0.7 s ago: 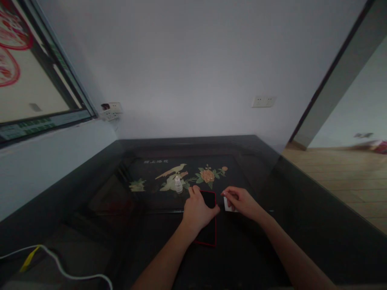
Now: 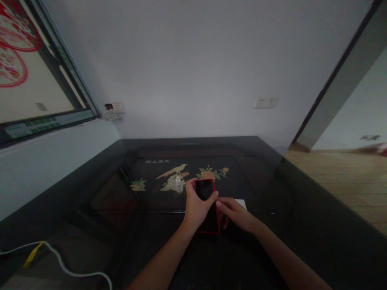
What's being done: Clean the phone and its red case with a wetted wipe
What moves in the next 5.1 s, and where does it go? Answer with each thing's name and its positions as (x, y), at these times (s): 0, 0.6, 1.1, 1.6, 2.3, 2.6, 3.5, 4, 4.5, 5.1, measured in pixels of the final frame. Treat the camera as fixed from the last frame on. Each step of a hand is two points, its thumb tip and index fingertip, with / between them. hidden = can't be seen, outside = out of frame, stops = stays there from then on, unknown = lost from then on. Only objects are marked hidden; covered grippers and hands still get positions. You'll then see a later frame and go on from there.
black smartphone: (207, 206) (212, 200) (214, 199) (212, 202) (216, 202) (215, 205) (216, 214) (215, 214) (215, 213) (217, 211)
red phone case: (207, 207) (213, 201) (214, 200) (211, 203) (214, 203) (212, 208) (210, 215) stops
left hand: (215, 192)/(198, 180) (198, 183)/(202, 182) (199, 183)/(202, 180) (196, 182)/(200, 182) (198, 180)/(201, 181) (199, 182)/(208, 179) (221, 202)/(216, 186) (223, 202)/(215, 189) (222, 207)/(216, 192) (218, 196)/(207, 188)
right hand: (215, 204)/(213, 212) (217, 199)/(213, 204) (217, 200)/(211, 195) (216, 202)/(209, 197) (219, 200)/(212, 192) (219, 204)/(210, 198) (224, 202)/(214, 194) (221, 198)/(213, 201) (218, 206)/(209, 200) (217, 197)/(212, 195)

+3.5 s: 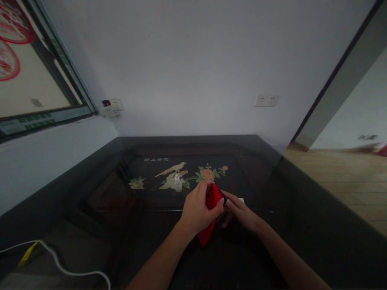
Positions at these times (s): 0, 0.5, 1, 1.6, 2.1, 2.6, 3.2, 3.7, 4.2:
black smartphone: (215, 213) (214, 213) (214, 212) (215, 209) (220, 207) hidden hidden (231, 209) (235, 215)
red phone case: (210, 215) (209, 217) (208, 214) (207, 214) (204, 214) (202, 213) (204, 215) (201, 213) (201, 213)
left hand: (221, 201)/(216, 185) (222, 201)/(214, 188) (221, 205)/(215, 191) (217, 195)/(207, 186) (201, 179)/(206, 184) (207, 186)/(201, 185) (208, 202)/(202, 190) (212, 200)/(203, 187) (239, 262)/(226, 184)
right hand: (224, 201)/(213, 193) (221, 197)/(212, 200) (218, 205)/(209, 199) (217, 196)/(211, 194) (225, 186)/(223, 191) unknown

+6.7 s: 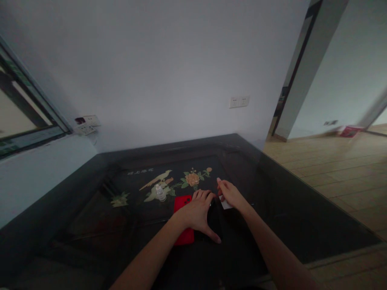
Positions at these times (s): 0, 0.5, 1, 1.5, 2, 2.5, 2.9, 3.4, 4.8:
small clear bottle: (160, 192) (160, 192) (158, 191) (163, 193) (182, 196) (191, 205) (190, 204) (189, 206) (186, 204)
white bottle cap with tube: (158, 187) (158, 187) (160, 186) (162, 188) (189, 188) (200, 202) (201, 199) (201, 199) (205, 193)
left hand: (221, 246)/(220, 199) (219, 246)/(218, 194) (164, 185)/(159, 183) (167, 196)/(163, 190) (184, 199)/(184, 186) (195, 211)/(193, 201) (191, 206)/(193, 204) (193, 209)/(193, 204) (191, 208)/(191, 202)
right hand: (217, 178)/(218, 190) (217, 179)/(218, 192) (213, 181)/(214, 191) (211, 182)/(213, 190) (202, 192)/(204, 194) (196, 200)/(199, 202) (196, 205)/(196, 200) (195, 203)/(196, 202) (199, 196)/(200, 193)

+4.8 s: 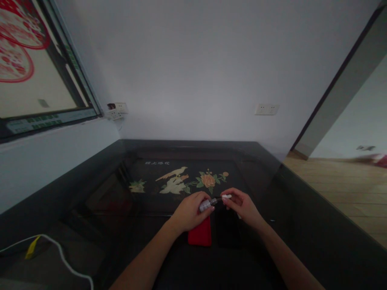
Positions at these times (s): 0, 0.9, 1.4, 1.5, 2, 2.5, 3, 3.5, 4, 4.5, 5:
small clear bottle: (206, 205) (183, 189) (184, 190) (185, 190) (185, 190) (185, 190) (185, 190) (185, 191) (198, 191) (205, 196) (207, 199)
white bottle cap with tube: (226, 197) (235, 188) (238, 186) (241, 186) (250, 186) (248, 192) (248, 190) (242, 187) (236, 188) (230, 191) (226, 197)
left hand: (213, 209)/(212, 203) (187, 189)/(183, 187) (191, 189)/(181, 182) (192, 186)/(182, 178) (222, 219)/(223, 214) (210, 204)/(211, 205) (202, 195)/(201, 196) (189, 194)/(181, 187) (202, 194)/(199, 191) (206, 201)/(206, 194) (209, 205)/(208, 197)
right hand: (223, 199)/(222, 196) (237, 185)/(234, 187) (241, 183)/(237, 188) (243, 182)/(240, 186) (251, 180)/(246, 184) (248, 189)/(245, 195) (248, 186)/(245, 190) (244, 182)/(239, 186) (238, 186)/(234, 187) (232, 190)/(228, 190) (225, 198)/(224, 196)

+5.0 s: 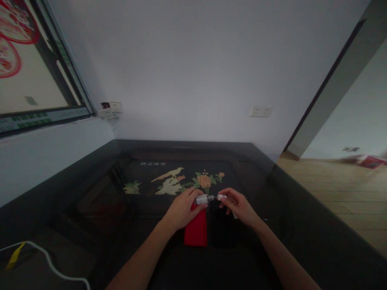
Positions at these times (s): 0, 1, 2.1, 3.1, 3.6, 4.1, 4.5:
small clear bottle: (203, 200) (207, 203) (209, 206) (207, 206) (206, 202) (179, 186) (179, 186)
white bottle cap with tube: (222, 197) (221, 201) (221, 204) (220, 204) (217, 200) (177, 180) (178, 182)
left hand: (205, 206)/(205, 197) (210, 210)/(209, 201) (211, 212)/(211, 203) (210, 213)/(209, 204) (209, 207)/(207, 201) (184, 187)/(180, 185) (183, 188)/(179, 187)
right hand: (221, 199)/(219, 196) (218, 202)/(218, 202) (224, 196)/(220, 211) (216, 208)/(216, 204) (219, 202)/(216, 200) (228, 192)/(226, 196) (232, 195)/(232, 197)

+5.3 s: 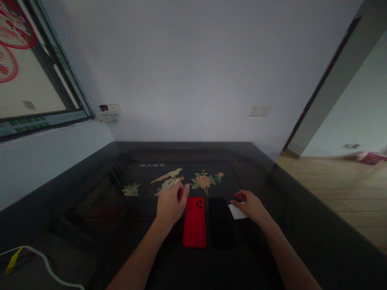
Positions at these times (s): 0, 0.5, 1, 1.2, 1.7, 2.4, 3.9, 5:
red phone case: (195, 222) (193, 221) (198, 216) (200, 219) (206, 215) (207, 216) (190, 214) (194, 210)
white square wipe: (238, 211) (227, 210) (222, 201) (207, 197) (200, 205) (201, 191) (201, 199) (196, 240)
left hand: (187, 187)/(184, 194) (190, 205)/(187, 206) (196, 197)/(196, 193) (199, 199)/(199, 195) (200, 198)/(198, 192) (201, 200)/(199, 192) (199, 193)/(207, 206) (191, 188)/(205, 196)
right hand: (233, 200)/(235, 198) (236, 205)/(235, 203) (233, 194)/(231, 194) (227, 192)/(227, 193) (211, 211)/(207, 209) (222, 193)/(222, 188) (221, 195)/(221, 194) (204, 239)/(199, 234)

